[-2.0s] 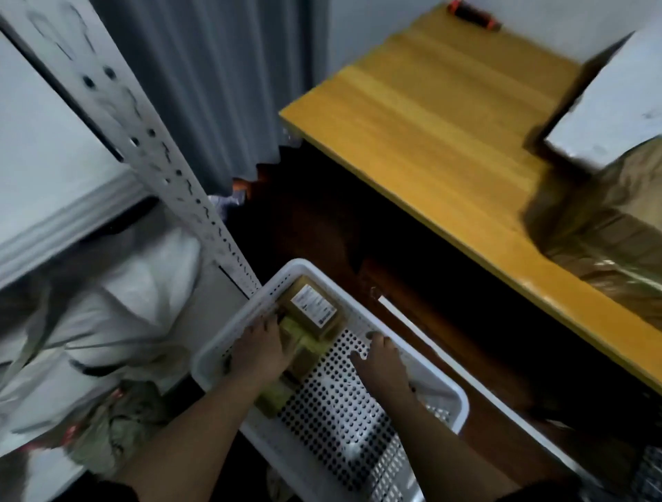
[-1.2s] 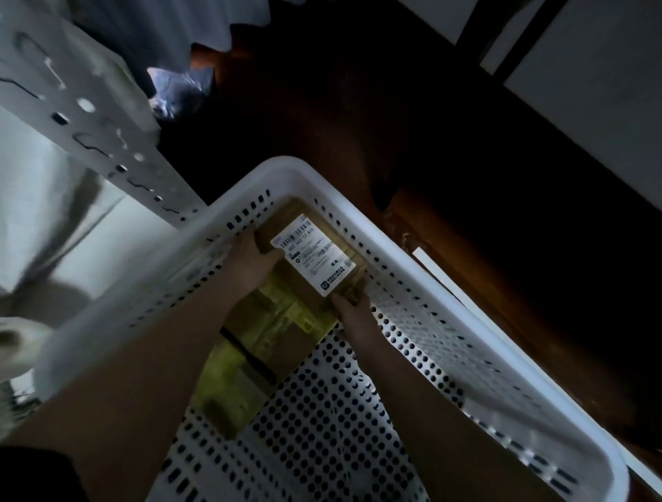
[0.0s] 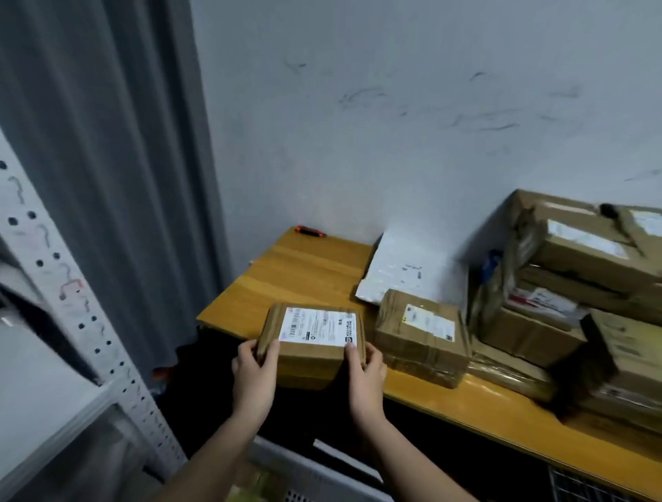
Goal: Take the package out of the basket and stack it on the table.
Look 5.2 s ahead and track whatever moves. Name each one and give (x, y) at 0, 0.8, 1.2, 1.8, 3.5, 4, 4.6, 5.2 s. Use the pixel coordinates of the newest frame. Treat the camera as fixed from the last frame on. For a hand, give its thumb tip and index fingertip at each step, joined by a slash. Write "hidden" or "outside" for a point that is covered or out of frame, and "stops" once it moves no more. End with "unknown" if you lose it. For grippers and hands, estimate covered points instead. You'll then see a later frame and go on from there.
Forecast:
small brown box with white label: (311, 342) (438, 294) (429, 302) (433, 300) hidden hidden hidden (442, 304)
narrow box with yellow tape stripe: hidden hidden hidden hidden outside outside outside (294, 402)
left hand: (274, 338)/(263, 339) (419, 283)/(401, 285) (415, 292)/(394, 290) (407, 301)/(385, 293) outside outside outside (247, 382)/(239, 389)
right hand: (352, 340)/(365, 340) (474, 294)/(484, 305) (461, 303)/(474, 312) (473, 303)/(491, 296) unknown

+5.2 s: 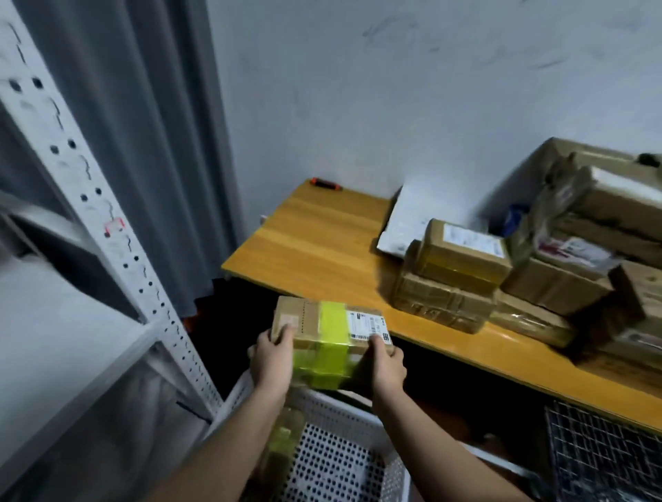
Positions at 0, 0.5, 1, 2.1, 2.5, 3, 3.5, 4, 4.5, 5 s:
narrow box with yellow tape stripe: (330, 342) (405, 238) (555, 172) (630, 103) (603, 132) (593, 145) (595, 144) (611, 139) stops
left hand: (286, 322)/(276, 329) (391, 217)/(370, 226) (596, 149)/(545, 161) (648, 63)/(618, 78) (612, 92)/(597, 101) (601, 105)/(580, 115) (607, 99)/(580, 108) (611, 89)/(582, 88) (615, 93)/(602, 79) (565, 165)/(544, 149)
right hand: (375, 334)/(386, 345) (490, 227)/(476, 250) outside outside outside outside outside outside outside (602, 149)/(592, 135)

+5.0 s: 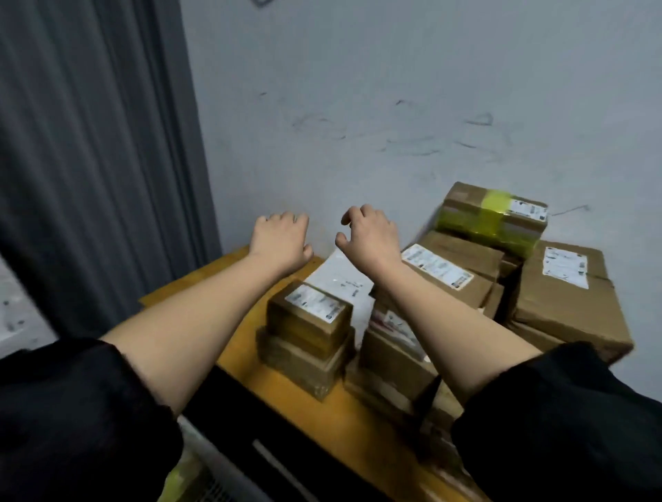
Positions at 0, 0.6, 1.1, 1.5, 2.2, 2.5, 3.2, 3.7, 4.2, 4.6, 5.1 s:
box with crossed yellow tape: (181, 478) (181, 478) (181, 478) (181, 478) (160, 497) outside outside (152, 469) (222, 482) outside outside
left hand: (310, 239)/(300, 224) (35, 442)/(20, 423) outside/(29, 499) (108, 497)/(85, 493) outside outside (74, 494)/outside (82, 450)/(81, 449) (138, 448)/(138, 419) (253, 488)/(247, 439) outside/(359, 471)
right hand: (341, 229)/(346, 216) (134, 417)/(148, 399) (124, 485)/(151, 467) (157, 492)/(177, 470) (171, 481)/(189, 458) (167, 490)/(190, 478) (149, 488)/(169, 486) (167, 474)/(190, 478) outside outside outside

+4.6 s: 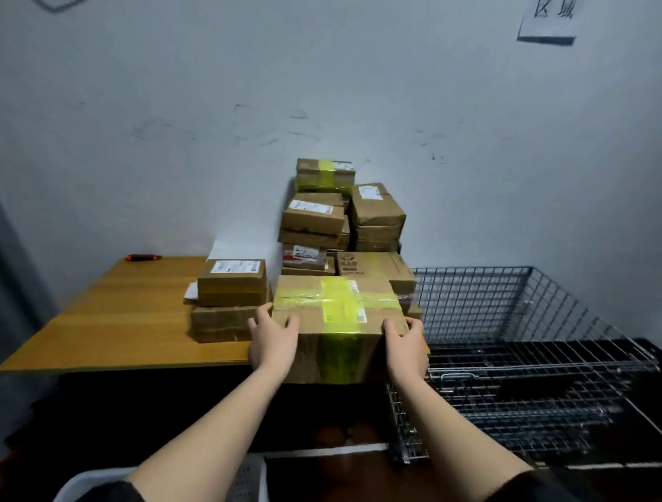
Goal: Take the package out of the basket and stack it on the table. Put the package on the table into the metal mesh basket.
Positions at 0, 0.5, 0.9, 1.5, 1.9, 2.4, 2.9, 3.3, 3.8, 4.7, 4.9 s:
box with crossed yellow tape: (337, 324) (397, 299) (349, 302) (194, 255) (124, 245) (127, 278) (148, 300) (153, 303) (164, 304) stops
left hand: (293, 309)/(272, 304) (354, 289)/(332, 286) (296, 296)/(284, 297) (121, 263)/(117, 262) (66, 274)/(56, 276) (122, 299)/(97, 314) (147, 316)/(116, 336) (155, 320)/(116, 338) (115, 279)/(108, 285) (273, 190)/(270, 198) (315, 191)/(312, 200)
right hand: (389, 316)/(399, 320) (444, 287)/(449, 289) (392, 291)/(399, 293) (241, 243)/(252, 244) (171, 216)/(175, 215) (163, 246)/(164, 244) (182, 272)/(182, 269) (186, 278)/(184, 273) (166, 242)/(170, 243) (326, 185)/(327, 191) (375, 199)/(376, 204)

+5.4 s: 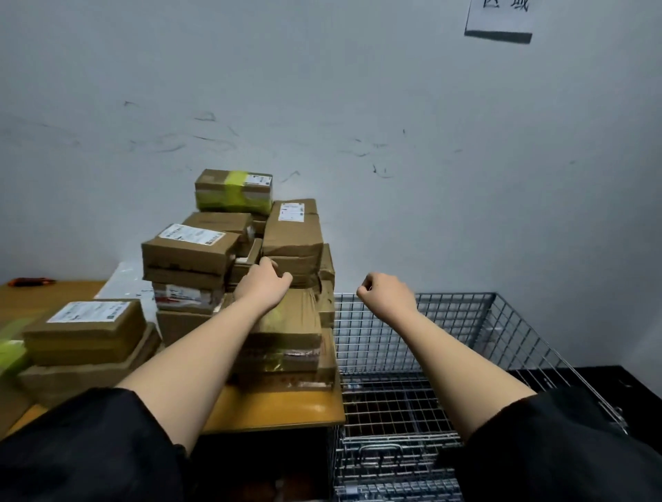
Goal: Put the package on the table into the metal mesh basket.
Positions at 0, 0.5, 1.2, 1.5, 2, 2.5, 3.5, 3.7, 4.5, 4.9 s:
long brown box marked 2-3: (293, 236) (293, 236) (294, 235) (300, 235) (303, 234) (290, 242) (302, 237) (301, 238) (324, 225) (370, 223)
left hand: (288, 271)/(274, 265) (298, 261)/(273, 254) (302, 249)/(271, 244) (306, 243)/(275, 246) (300, 236)/(269, 245) (283, 238)/(252, 250) (291, 235)/(261, 250) (288, 235)/(258, 249) (312, 225)/(277, 230) (358, 219)/(322, 224)
right hand: (365, 285)/(365, 290) (374, 282)/(374, 286) (370, 264)/(370, 263) (370, 247)/(368, 247) (338, 215)/(342, 210) (303, 199)/(311, 191) (317, 191)/(325, 190) (316, 193)/(327, 193) (350, 179)/(358, 182) (410, 185)/(420, 190)

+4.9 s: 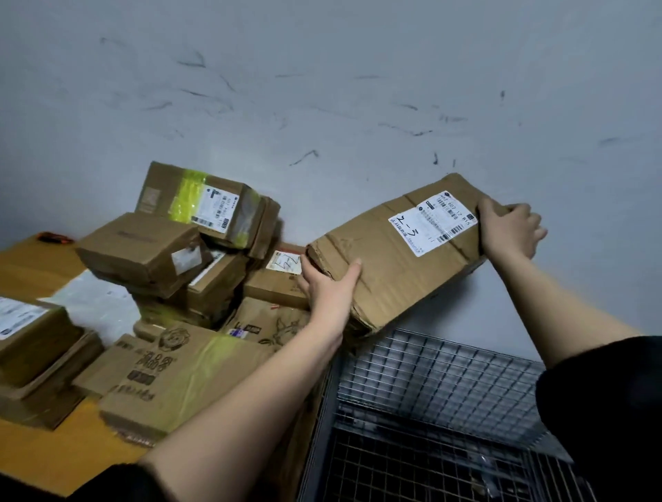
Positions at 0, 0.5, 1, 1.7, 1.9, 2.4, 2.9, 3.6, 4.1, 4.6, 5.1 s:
long brown box marked 2-3: (401, 254) (472, 322) (465, 367) (444, 398) (431, 404) (401, 423) (388, 421) (383, 411) (382, 412) (396, 413) (396, 413)
left hand: (361, 258)/(305, 252) (439, 300)/(378, 287) (418, 339)/(376, 334) (409, 384)/(371, 373) (400, 397)/(368, 384) (374, 425)/(353, 409) (365, 421)/(342, 407) (359, 422)/(338, 400) (360, 425)/(342, 405) (408, 374)/(398, 376) (403, 287)/(387, 282)
right hand: (487, 200)/(508, 211) (569, 293)/(599, 315) (556, 354)/(595, 381) (502, 409)/(529, 433) (476, 416)/(502, 433) (428, 438)/(453, 446) (413, 435)/(437, 441) (406, 431)/(433, 427) (408, 440)/(428, 423) (437, 387)/(441, 393) (435, 301)/(434, 304)

